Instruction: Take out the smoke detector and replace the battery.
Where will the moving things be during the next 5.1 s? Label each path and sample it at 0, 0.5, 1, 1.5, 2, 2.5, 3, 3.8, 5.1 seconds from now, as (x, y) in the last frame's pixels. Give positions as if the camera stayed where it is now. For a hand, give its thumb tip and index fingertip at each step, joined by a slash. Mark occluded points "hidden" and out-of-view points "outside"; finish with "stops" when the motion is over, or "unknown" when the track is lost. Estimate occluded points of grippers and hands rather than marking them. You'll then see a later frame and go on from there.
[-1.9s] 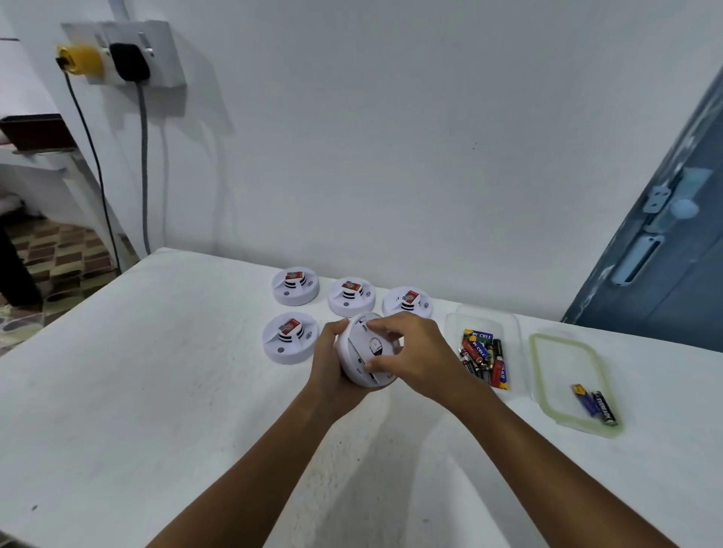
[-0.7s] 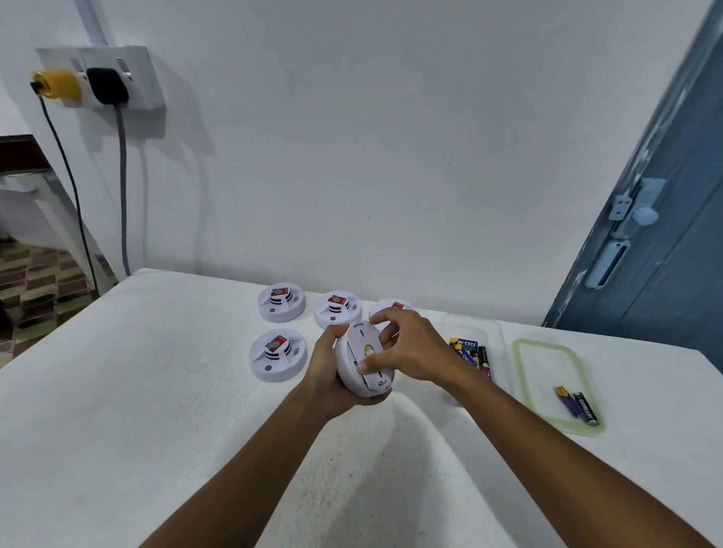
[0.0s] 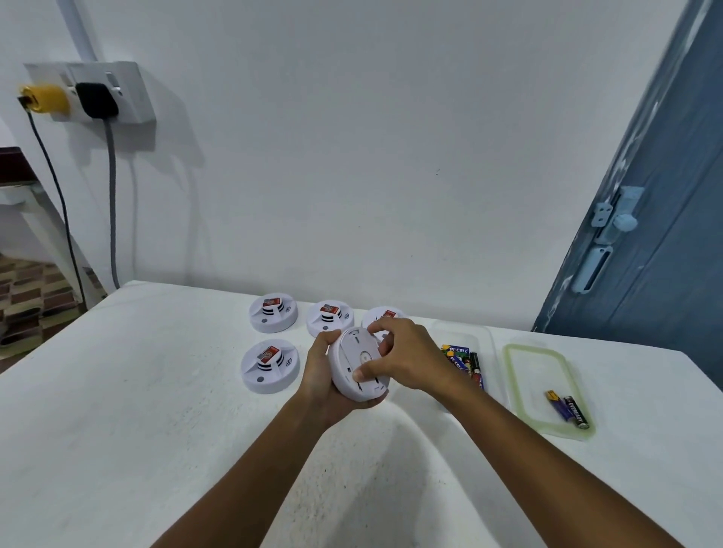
white round smoke detector: (358, 364) (361, 367) (364, 361) (434, 354) (394, 361) (350, 370) (352, 380) (352, 372) (349, 373)
left hand: (347, 331)/(377, 336) (347, 331)/(380, 331) (367, 324)/(379, 329) (395, 342)/(395, 332) (367, 355)/(370, 353) (323, 372)/(332, 360) (327, 379)/(336, 368) (328, 368)/(336, 358) (325, 365)/(334, 355)
right hand: (352, 372)/(364, 328) (355, 368)/(367, 329) (380, 350)/(370, 345) (447, 365)/(431, 349) (405, 374)/(395, 352) (341, 401)/(349, 374) (345, 412)/(350, 385) (346, 402)/(353, 376) (376, 376)/(359, 373)

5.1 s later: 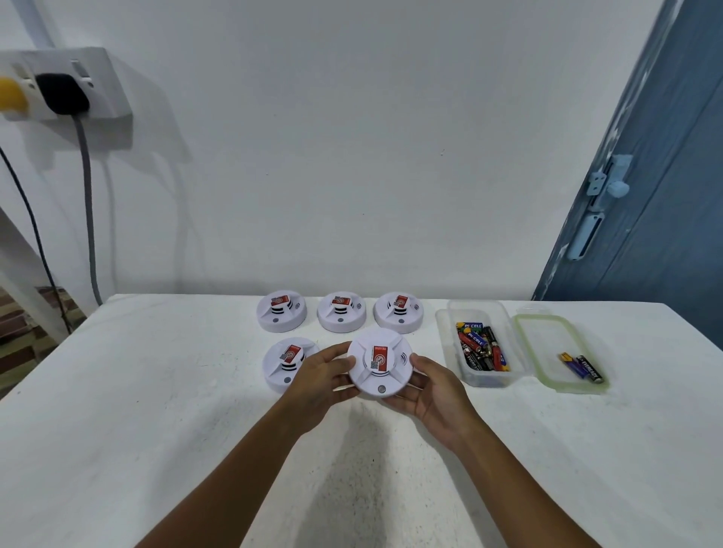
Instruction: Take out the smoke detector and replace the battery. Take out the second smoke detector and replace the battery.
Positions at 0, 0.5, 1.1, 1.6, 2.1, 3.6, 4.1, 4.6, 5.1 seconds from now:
white round smoke detector: (289, 363) (289, 363) (289, 363) (289, 363) (289, 363) (289, 363) (299, 363) (304, 353) (277, 337)
left hand: (355, 357)/(359, 346) (353, 358)/(358, 348) (352, 359)/(357, 348) (352, 359)/(357, 347) (351, 356)/(357, 346) (340, 354)/(337, 338) (308, 353)/(302, 333) (325, 358)/(307, 328) (250, 318)/(287, 309)
right hand: (409, 361)/(391, 360) (408, 363)/(391, 362) (409, 362)/(391, 363) (408, 361)/(390, 362) (407, 360)/(389, 360) (354, 385)/(384, 333) (357, 384)/(385, 335) (349, 344)/(361, 321) (266, 353)/(288, 311)

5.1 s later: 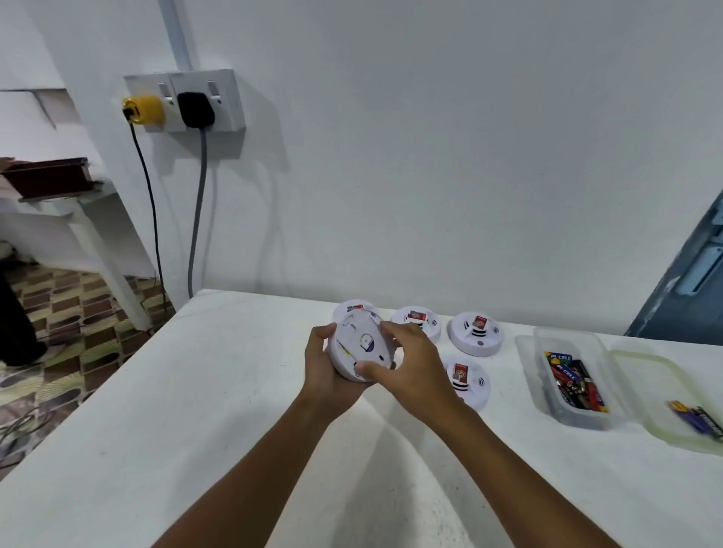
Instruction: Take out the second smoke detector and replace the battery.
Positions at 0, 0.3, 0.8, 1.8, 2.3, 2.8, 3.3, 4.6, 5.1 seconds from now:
white round smoke detector: (359, 346) (364, 356) (383, 367) (408, 366) (451, 353) (644, 358) (715, 385) (712, 386) (690, 367)
white mounting plate: (365, 343) (370, 354) (388, 364) (460, 477) (473, 478) stops
black battery: hidden hidden hidden (424, 381) (471, 371) (680, 374) outside outside outside
blue and yellow battery: hidden hidden hidden (415, 373) (458, 362) (648, 365) (721, 391) (719, 392) (694, 373)
left hand: (341, 325)/(374, 319) (348, 333)/(380, 328) (367, 339)/(399, 339) (387, 339)/(419, 340) (447, 336)/(458, 328) (623, 333)/(639, 333) (681, 359)/(708, 359) (687, 361)/(705, 361) (675, 346)/(676, 343)
right hand: (357, 361)/(378, 322) (361, 372)/(377, 324) (383, 385)/(391, 336) (467, 504)/(470, 464) (486, 419)/(484, 391) (697, 385)/(699, 357) outside (714, 404)/outside (712, 393)/outside

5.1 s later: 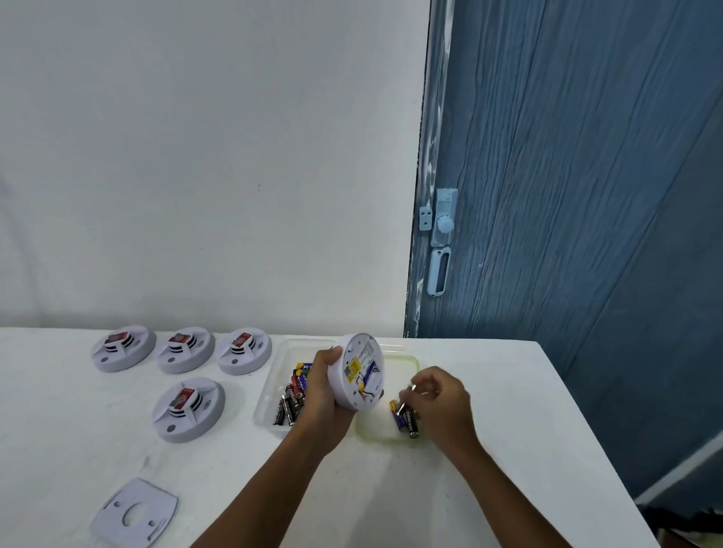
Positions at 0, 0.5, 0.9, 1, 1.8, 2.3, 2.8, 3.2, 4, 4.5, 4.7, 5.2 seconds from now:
white round smoke detector: (358, 372) (344, 364) (347, 364) (348, 364) (342, 361) (325, 356) (273, 354) (245, 340) (230, 337) (217, 334) stops
black battery: (406, 401) (388, 411) stops
blue and yellow battery: (367, 376) (354, 368) (359, 366) (360, 368) (366, 359) (381, 419) hidden hidden hidden (351, 418) stops
red battery: (312, 407) (312, 407) (312, 407) (312, 407) (312, 407) (312, 407) (312, 407) (295, 388) (258, 346) (247, 343) (244, 342) (244, 348)
left hand: (342, 354)/(367, 347) (320, 344)/(350, 339) (330, 341)/(360, 339) (330, 342)/(361, 342) (330, 337)/(356, 341) (308, 334)/(336, 331) (252, 332)/(287, 328) (226, 318)/(261, 317) (211, 314)/(247, 312) (193, 313)/(235, 307) stops
right hand: (402, 392)/(411, 388) (382, 376)/(381, 368) (350, 385)/(358, 365) (349, 388)/(357, 367) (371, 355)/(368, 349) (371, 393)/(379, 391) (345, 373)/(341, 369) (329, 393)/(315, 399) (262, 335)/(262, 332) (270, 350)/(249, 319) (272, 358)/(247, 318) (266, 367)/(249, 325)

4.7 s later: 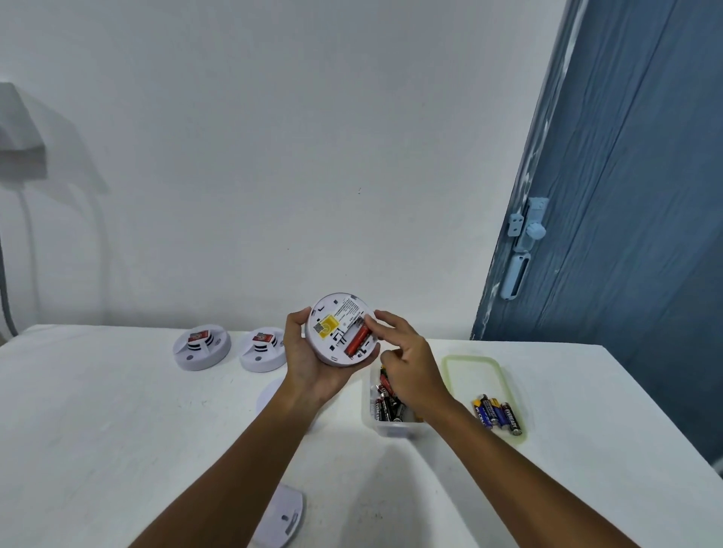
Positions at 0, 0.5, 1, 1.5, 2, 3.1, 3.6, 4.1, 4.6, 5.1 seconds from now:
white round smoke detector: (341, 329) (344, 331) (341, 336) (344, 349) (334, 341) (346, 337) (350, 331) (362, 327) (380, 355) (212, 446)
red battery: (358, 340) (359, 346) (357, 348) (360, 360) (348, 352) (365, 349) (368, 339) (382, 335) (395, 372) (236, 456)
red battery: (386, 384) (386, 384) (386, 384) (388, 368) (390, 350) (366, 346) (362, 335) (376, 330) (387, 366) (225, 450)
left hand: (320, 309)/(356, 306) (322, 310)/(360, 308) (322, 315)/(357, 313) (328, 326)/(361, 327) (316, 319)/(347, 317) (335, 314)/(365, 319) (336, 310)/(366, 313) (344, 306)/(378, 306) (357, 334)/(392, 330) (178, 433)/(230, 408)
right hand: (390, 356)/(365, 316) (386, 364)/(367, 323) (421, 366)/(405, 359) (387, 375)/(392, 378) (393, 352)/(381, 334) (356, 354)/(360, 341) (351, 347)/(372, 321) (359, 337)/(365, 322) (390, 345)/(379, 343) (272, 480)/(270, 453)

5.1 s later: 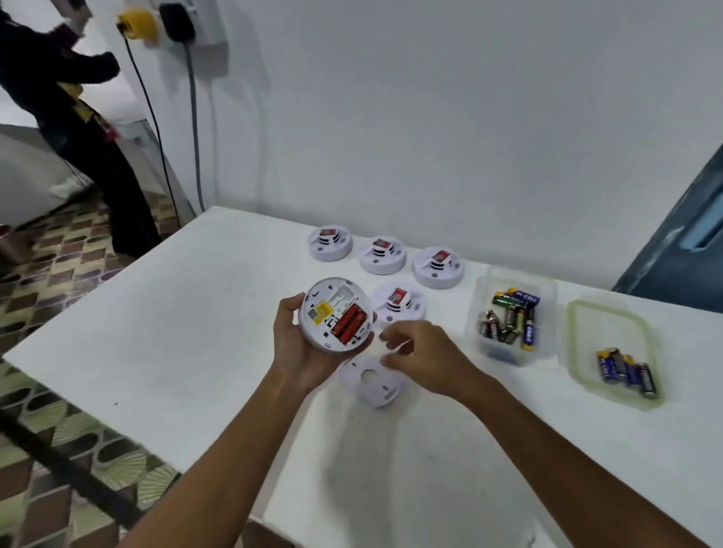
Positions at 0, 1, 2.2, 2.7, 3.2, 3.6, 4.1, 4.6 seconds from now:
white round smoke detector: (337, 314) (321, 324) (326, 322) (329, 326) (326, 324) (329, 325) (336, 328) (351, 310)
white mounting plate: (372, 377) (309, 321) (300, 318) (295, 321) (298, 320) (299, 322) (312, 324) hidden
red battery: (354, 328) (328, 344) hidden hidden hidden hidden hidden hidden
red battery: (346, 321) (324, 338) hidden hidden hidden hidden hidden hidden
left hand: (314, 296)/(353, 290) (307, 300)/(339, 303) (313, 295)/(344, 300) (316, 299)/(343, 300) (313, 294)/(346, 301) (316, 296)/(346, 301) (321, 298)/(354, 304) (342, 272)/(362, 282)
right hand: (379, 355)/(380, 336) (325, 337)/(334, 293) (312, 335)/(327, 296) (309, 335)/(324, 294) (316, 335)/(331, 287) (312, 336)/(323, 289) (322, 332)/(342, 291) (353, 296)/(355, 296)

